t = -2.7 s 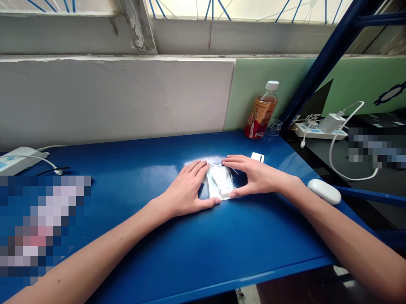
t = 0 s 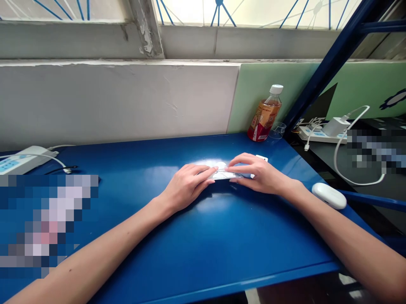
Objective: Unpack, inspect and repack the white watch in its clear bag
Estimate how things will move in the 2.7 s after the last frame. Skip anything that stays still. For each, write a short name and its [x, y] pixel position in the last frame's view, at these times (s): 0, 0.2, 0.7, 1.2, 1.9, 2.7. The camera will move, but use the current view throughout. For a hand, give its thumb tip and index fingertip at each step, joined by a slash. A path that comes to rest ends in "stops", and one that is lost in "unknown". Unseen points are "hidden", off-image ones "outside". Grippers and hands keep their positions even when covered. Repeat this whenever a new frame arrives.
white watch in clear plastic bag: [220, 171] [220, 174] [222, 178] stops
left hand: [211, 181]/[217, 170] [208, 180]/[215, 169] [216, 192]/[217, 165] stops
right hand: [233, 182]/[224, 172] [234, 174]/[226, 171] [230, 170]/[232, 168] [230, 191]/[224, 170] [237, 179]/[225, 173] [239, 178]/[229, 175]

